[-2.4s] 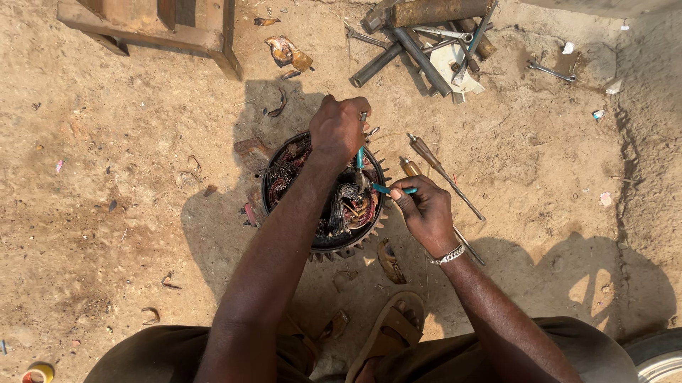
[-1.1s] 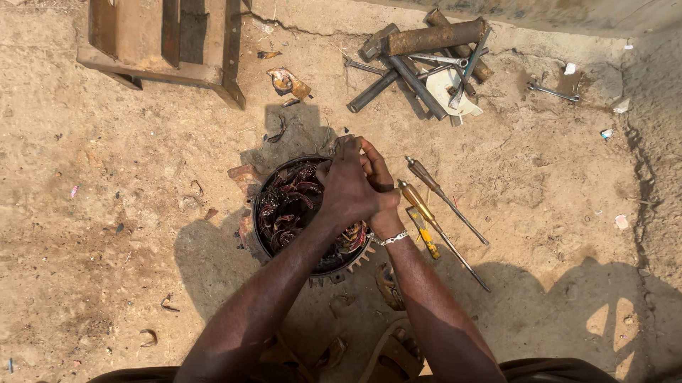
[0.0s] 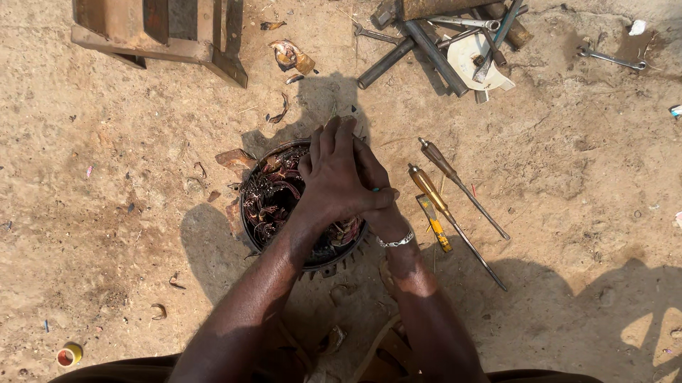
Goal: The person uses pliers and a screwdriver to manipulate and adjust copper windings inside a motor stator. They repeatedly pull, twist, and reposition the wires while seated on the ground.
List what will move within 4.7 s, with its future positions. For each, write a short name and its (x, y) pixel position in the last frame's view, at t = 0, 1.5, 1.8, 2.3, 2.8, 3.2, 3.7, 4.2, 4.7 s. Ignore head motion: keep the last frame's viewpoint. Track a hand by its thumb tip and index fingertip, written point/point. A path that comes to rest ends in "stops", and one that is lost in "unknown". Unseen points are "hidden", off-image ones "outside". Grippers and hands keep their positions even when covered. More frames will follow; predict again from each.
teal-handled pliers: (368, 187) (371, 191) (370, 205) (357, 162) (366, 168) (366, 155) (441, 175) (464, 186) (446, 186)
left hand: (385, 194)/(350, 121) (393, 189)/(380, 151) (396, 219)/(376, 141) (385, 196)/(352, 116) (390, 166)/(360, 116) (346, 178)/(335, 117) (313, 202)/(327, 190) (343, 190)/(344, 184) (335, 200)/(334, 185)
right hand: (335, 169)/(344, 144) (349, 175)/(359, 146) (348, 185)/(358, 147) (348, 141)/(337, 139) (363, 142)/(360, 156) (362, 129)/(362, 140) (395, 174)/(420, 161) (436, 184)/(456, 178) (428, 182)/(440, 167)

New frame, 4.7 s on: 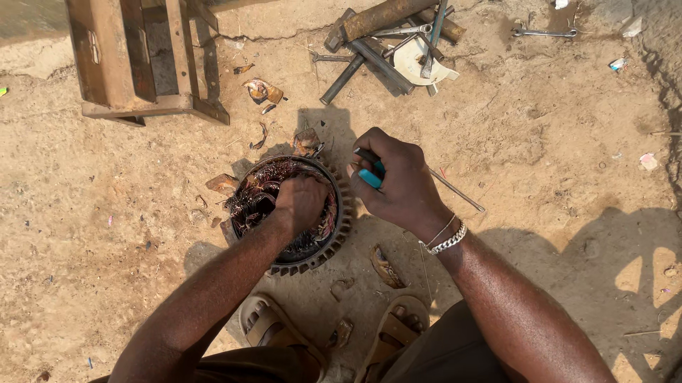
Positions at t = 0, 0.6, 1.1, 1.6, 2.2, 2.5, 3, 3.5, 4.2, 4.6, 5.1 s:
teal-handled pliers: (370, 170) (366, 166) (363, 175) (331, 181) (332, 184) (334, 185) (324, 186) (343, 194) (326, 205) (257, 214) (299, 208)
left hand: (315, 207)/(312, 193) (299, 263)/(297, 252) (304, 246)/(305, 233) (312, 207)/(311, 193) (313, 205)/(305, 192) (312, 215)/(302, 199) (312, 212)/(302, 201) (313, 214)/(303, 203) (288, 262)/(290, 227) (235, 188)/(227, 160) (291, 148)/(290, 142)
right hand: (354, 170)/(361, 155) (352, 164)/(368, 151) (362, 165)/(349, 153) (333, 180)/(338, 142) (336, 185)/(333, 150) (339, 191)/(332, 155) (328, 193)/(325, 147) (369, 149)/(360, 168) (320, 155)/(334, 170) (202, 180)/(247, 191) (310, 225)/(312, 217)

